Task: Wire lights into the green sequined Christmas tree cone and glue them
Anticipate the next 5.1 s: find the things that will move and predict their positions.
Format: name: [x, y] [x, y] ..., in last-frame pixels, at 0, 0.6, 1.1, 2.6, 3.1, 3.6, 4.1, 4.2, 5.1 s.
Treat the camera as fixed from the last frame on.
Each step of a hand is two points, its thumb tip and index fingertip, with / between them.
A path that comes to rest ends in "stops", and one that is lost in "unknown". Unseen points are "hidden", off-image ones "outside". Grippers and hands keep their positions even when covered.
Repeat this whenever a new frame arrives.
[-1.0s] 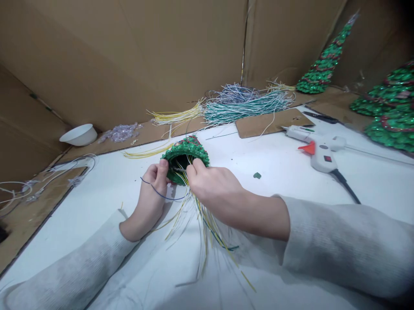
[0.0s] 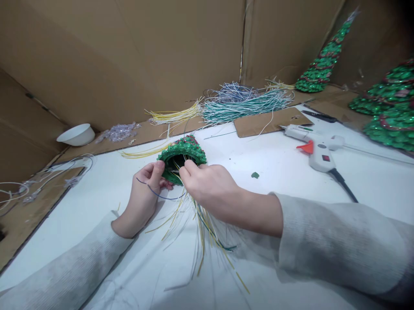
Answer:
left hand: [164, 160]/[165, 171] [165, 162]/[168, 172] [168, 162]/[170, 171] [164, 159]/[172, 167] [165, 160]/[171, 168] [165, 162]/[174, 169] stops

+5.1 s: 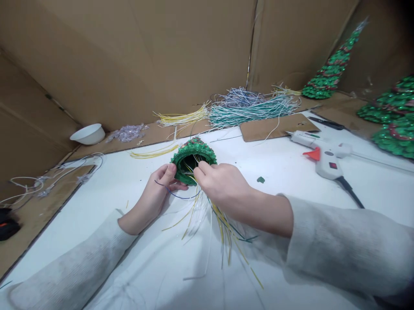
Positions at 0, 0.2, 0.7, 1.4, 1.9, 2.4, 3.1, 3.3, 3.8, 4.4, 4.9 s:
flat pinkish metal strip: [191, 171] [191, 172] [192, 175] [190, 171] [189, 169] [190, 171] [189, 171] [189, 171] [189, 170] [198, 167] [203, 165]
right hand: [208, 175]/[205, 182] [211, 177]/[205, 184] [217, 177]/[210, 183] [211, 175]/[201, 178] [203, 173]/[200, 179] [204, 175]/[203, 184] [206, 171]/[204, 177] [203, 170]/[203, 177] [201, 170]/[201, 176] [220, 163]/[214, 170] [219, 160]/[221, 165]

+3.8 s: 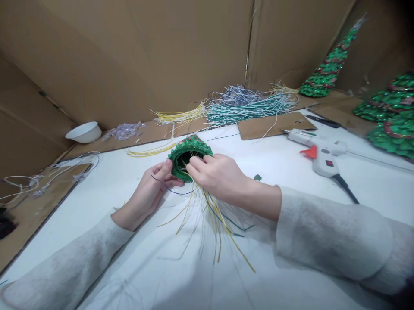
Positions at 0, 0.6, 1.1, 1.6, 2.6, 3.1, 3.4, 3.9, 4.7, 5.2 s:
flat pinkish metal strip: [185, 168] [194, 165] [199, 163] [191, 162] [181, 167] [178, 166] [177, 171] [166, 158] [169, 163] [163, 174]
left hand: [173, 161]/[180, 167] [174, 158]/[180, 164] [173, 160]/[178, 168] [145, 167]/[148, 161] [152, 174]/[153, 182] [150, 175]/[149, 185] [146, 176]/[150, 186] [128, 154]/[143, 169] [139, 173]/[144, 184] [138, 191]/[130, 195]
right hand: [197, 168]/[197, 175] [216, 161]/[210, 168] [215, 158]/[216, 163] [204, 157]/[209, 162] [203, 161]/[202, 170] [202, 159]/[200, 170] [197, 161]/[194, 173] [194, 152]/[191, 161] [194, 152]/[191, 162] [191, 154]/[190, 164]

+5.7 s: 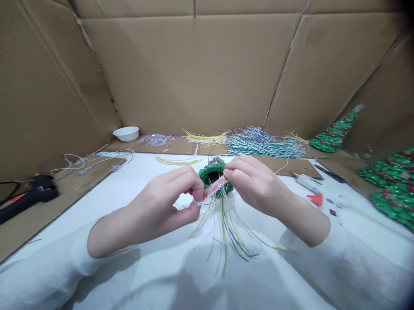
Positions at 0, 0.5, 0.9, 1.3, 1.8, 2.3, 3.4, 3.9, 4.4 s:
flat pinkish metal strip: [215, 187] [212, 186] [243, 152] [214, 172] [215, 179] [219, 175] [219, 158] [213, 167] [225, 162]
left hand: [195, 199]/[196, 205] [193, 197]/[192, 204] [189, 188]/[181, 187] [201, 175]/[207, 173] [203, 180]/[197, 184] [203, 174]/[199, 182] [205, 163]/[201, 167] [201, 165]/[199, 171] [190, 166]/[190, 171]
right hand: [230, 177]/[226, 185] [227, 176]/[224, 189] [256, 151]/[256, 159] [230, 176]/[234, 181] [230, 180]/[235, 185] [235, 176]/[244, 182] [235, 169]/[242, 178] [231, 177]/[231, 184] [250, 169]/[246, 181]

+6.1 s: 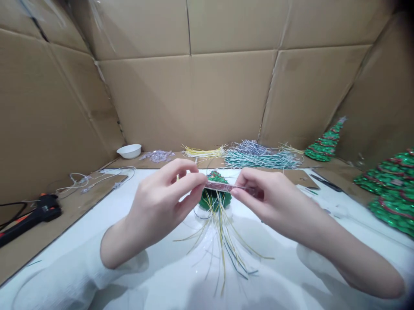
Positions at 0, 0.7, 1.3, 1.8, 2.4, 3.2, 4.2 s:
flat pinkish metal strip: [219, 186] [216, 195] [215, 187] [218, 188] [213, 194] [205, 205] [215, 187]
left hand: [196, 185]/[203, 185] [196, 185]/[197, 190] [169, 161]/[170, 176] [198, 187]/[204, 185] [200, 182]/[202, 187] [199, 174]/[197, 183] [198, 183]/[197, 185]
right hand: [233, 190]/[240, 200] [232, 198]/[238, 206] [233, 190]/[240, 198] [231, 190]/[237, 199] [230, 197]/[235, 204] [225, 204]/[231, 210] [231, 190]/[238, 196]

